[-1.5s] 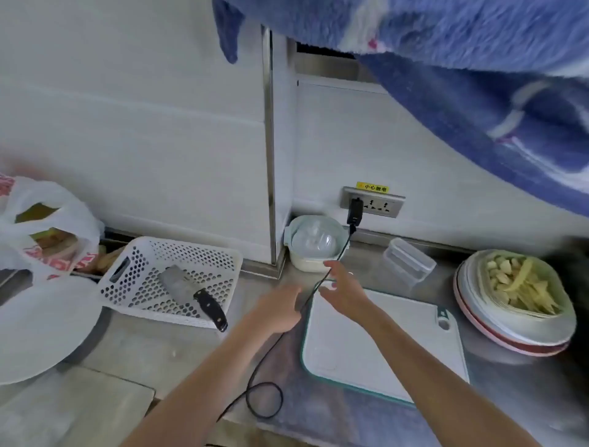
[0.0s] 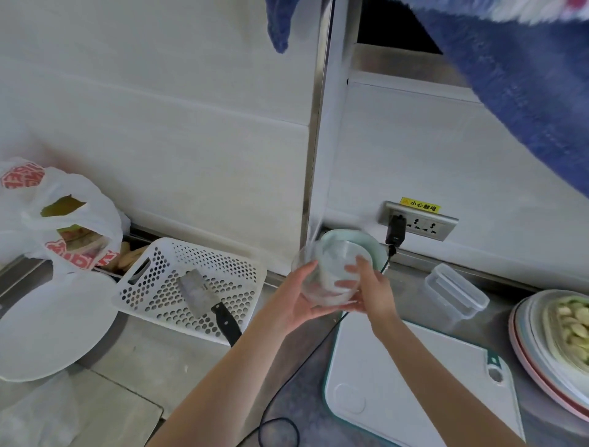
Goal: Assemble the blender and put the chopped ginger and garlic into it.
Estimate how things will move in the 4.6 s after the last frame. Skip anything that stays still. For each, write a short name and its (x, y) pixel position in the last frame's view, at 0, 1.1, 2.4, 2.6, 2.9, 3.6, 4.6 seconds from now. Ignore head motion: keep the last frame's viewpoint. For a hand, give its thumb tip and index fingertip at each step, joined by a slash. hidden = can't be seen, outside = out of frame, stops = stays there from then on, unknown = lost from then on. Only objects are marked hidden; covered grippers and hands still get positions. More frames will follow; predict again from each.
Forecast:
clear plastic blender cup: (327, 274) (380, 375) (375, 379) (376, 381) (377, 383) (376, 378) (402, 359)
round white blender lid: (348, 255) (348, 255) (351, 274) (409, 382) (503, 437) outside outside
left hand: (324, 265)/(329, 270) (344, 347)/(338, 347) (323, 266)/(339, 281) (365, 326)/(382, 356) (350, 373)/(327, 356) (348, 392)/(344, 365) (392, 390)/(382, 336)
right hand: (359, 257)/(344, 268) (411, 366)/(412, 357) (329, 294)/(366, 226) (377, 409)/(414, 320) (458, 441)/(500, 379) (420, 354)/(406, 347) (408, 367)/(404, 360)

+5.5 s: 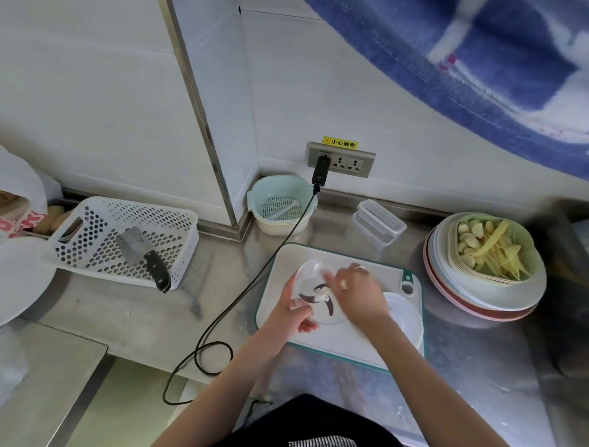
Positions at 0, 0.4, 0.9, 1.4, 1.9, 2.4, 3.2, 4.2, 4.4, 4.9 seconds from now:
clear plastic blender cup: (318, 291) (313, 297) (309, 287) (309, 287) (301, 302) (297, 302) (290, 301) (294, 299) hidden hidden
round white blender lid: (403, 320) (403, 320) (402, 293) (390, 283) (315, 288) (304, 290) (293, 276) (303, 279) (283, 272) (225, 248)
left hand: (309, 313)/(305, 271) (317, 304)/(296, 290) (396, 281)/(384, 278) (393, 282)/(381, 268) (287, 287)/(297, 279) (289, 297)/(297, 283) (285, 262)/(316, 273) (300, 266)/(291, 259) (265, 261)/(262, 254) (212, 247)/(197, 249)
right hand: (326, 269)/(337, 288) (356, 340)/(385, 286) (429, 278)/(393, 268) (361, 304)/(405, 247) (309, 318)/(319, 257) (297, 326)/(307, 262) (289, 317)/(293, 243) (287, 295)/(324, 239) (293, 282)/(312, 253) (301, 308)/(309, 298)

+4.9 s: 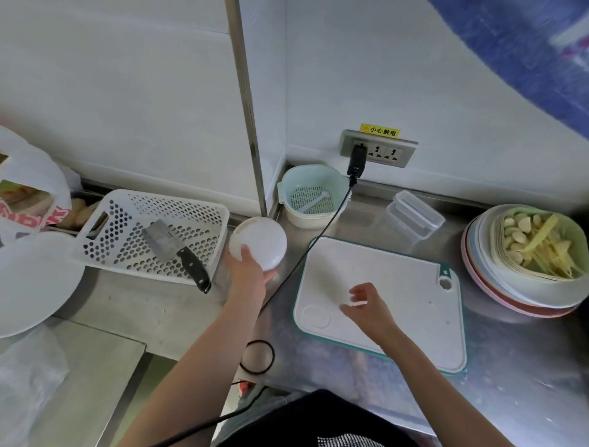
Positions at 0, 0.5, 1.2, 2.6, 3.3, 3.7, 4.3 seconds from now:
peeled garlic cloves: hidden hidden hidden hidden (423, 309) (393, 300) (398, 293)
left hand: (249, 243)/(230, 245) (306, 279)/(308, 255) (369, 314)/(379, 300) (368, 312)/(378, 305) (398, 300)/(398, 292) (369, 302)/(371, 285) (377, 295)/(380, 286)
right hand: (342, 306)/(349, 296) (359, 308)/(360, 293) (524, 275)/(529, 259) (510, 235)/(519, 226) (401, 316)/(401, 301) (398, 304)/(389, 291) (475, 285)/(472, 279)

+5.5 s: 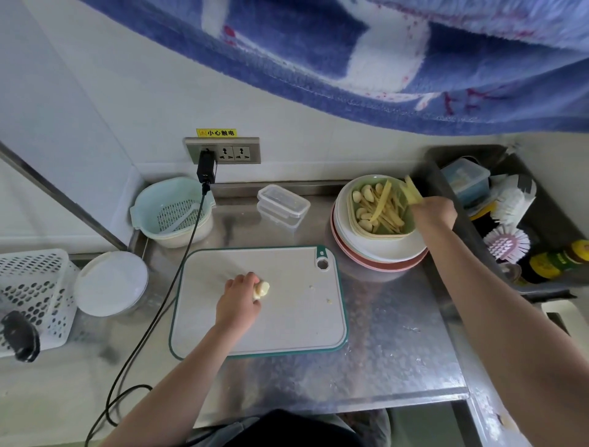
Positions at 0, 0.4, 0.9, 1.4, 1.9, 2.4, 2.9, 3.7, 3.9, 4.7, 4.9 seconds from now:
peeled garlic cloves: (261, 289) (258, 289) (258, 289) (258, 289) (258, 289) (258, 289) (258, 289) (258, 289) (258, 289) (250, 290) (249, 291)
bunch of yellow ginger strips: (411, 192) (293, 258) (272, 301) (277, 299) (277, 303) (277, 303) (277, 303) (277, 303) (277, 303) (273, 296) (273, 296)
bunch of yellow ginger strips: hidden hidden hidden hidden hidden hidden (393, 204) (305, 252) (287, 292) (282, 290) (281, 290)
left hand: (253, 297)/(256, 282) (240, 294)/(239, 282) (241, 305)/(244, 290) (279, 307)/(287, 302) (249, 299)/(254, 297) (245, 292)/(250, 294) (247, 290)/(254, 289) (282, 280)/(284, 273) (256, 292)/(260, 283) (267, 300)/(274, 276) (262, 298)/(260, 284)
right hand: (419, 208)/(421, 207) (300, 275)/(298, 272) (286, 302)/(288, 289) (297, 302)/(292, 292) (392, 212)/(400, 204) (398, 211)/(400, 206) (413, 201)/(407, 193) (321, 264)/(327, 257) (299, 302)/(301, 296) (274, 307)/(285, 286) (279, 307)/(278, 286)

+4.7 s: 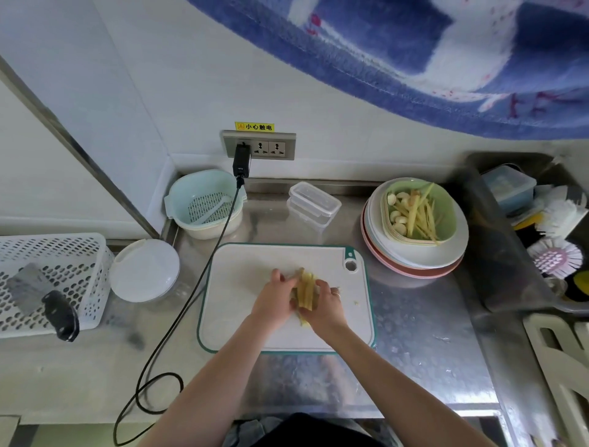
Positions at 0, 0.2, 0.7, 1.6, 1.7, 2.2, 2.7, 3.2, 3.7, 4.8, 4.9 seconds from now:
peeled garlic cloves: (282, 287) (280, 287) (274, 288) (271, 288) (266, 290) stops
bunch of yellow ginger strips: (305, 295) (304, 294) (294, 299) (290, 301) (289, 304) (283, 303) stops
bunch of yellow ginger strips: (307, 288) (307, 289) (296, 295) (292, 297) (290, 301) (287, 300) stops
cleaver with black handle: (42, 298) (42, 298) (42, 298) (42, 298) (42, 298) (42, 298) (42, 298) (37, 301) (143, 272) (286, 284) (289, 291)
black power cable: (197, 286) (197, 286) (197, 286) (197, 286) (197, 286) (197, 286) (197, 286) (197, 286) (197, 286) (255, 285) (264, 303)
left hand: (295, 298)/(301, 274) (290, 296)/(288, 281) (277, 301)/(275, 279) (276, 297)/(268, 286) (267, 288)/(262, 287) (221, 278)/(262, 295) (203, 323)/(203, 320) (149, 360)/(153, 345) (185, 319)/(198, 307) (310, 321)/(310, 316) (313, 322)/(311, 311)
right hand: (302, 305)/(313, 286) (307, 306)/(306, 285) (309, 302)/(295, 288) (306, 295)/(295, 278) (299, 292)/(289, 276) (258, 288)/(254, 287) (160, 281)/(153, 269) (56, 329)/(66, 336) (186, 295)/(180, 307) (298, 281)/(298, 303) (280, 288)/(275, 310)

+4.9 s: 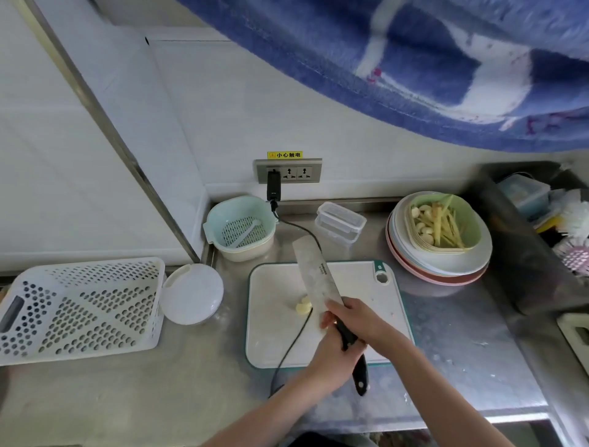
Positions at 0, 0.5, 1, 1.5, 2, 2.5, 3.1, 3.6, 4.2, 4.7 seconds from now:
peeled garlic cloves: (304, 306) (304, 306) (304, 306) (306, 310) (302, 316) (299, 321) (299, 321) (299, 321) (299, 321) hidden
bunch of yellow ginger strips: (328, 317) (328, 317) (328, 317) (328, 317) (331, 310) (337, 307) (342, 293) (352, 295) (357, 304) (347, 303)
bunch of yellow ginger strips: (328, 312) (328, 312) (328, 312) (328, 312) (331, 309) (337, 305) (343, 292) (354, 295) (357, 305) (347, 304)
cleaver with black handle: (331, 304) (357, 321) (362, 316) (374, 324) (386, 325) (378, 333) (405, 335) (402, 327) (398, 315) (383, 317)
black power cable: (307, 318) (254, 292) (249, 306) stops
left hand: (361, 332)/(357, 322) (283, 314)/(264, 294) (290, 320)/(299, 289) (310, 316)/(304, 305) (330, 313)/(320, 302) (336, 311)/(326, 308) (362, 313)/(333, 294) (344, 317)/(341, 294) (339, 321)/(337, 306) (318, 310)/(335, 298)
right hand: (325, 302)/(323, 323) (362, 320)/(374, 334) (362, 311)/(364, 334) (377, 323)/(372, 345) (388, 323)/(383, 344) (380, 335)/(377, 354) (408, 332)/(402, 351) (404, 323)/(398, 341) (399, 310)/(397, 328) (386, 315)/(386, 333)

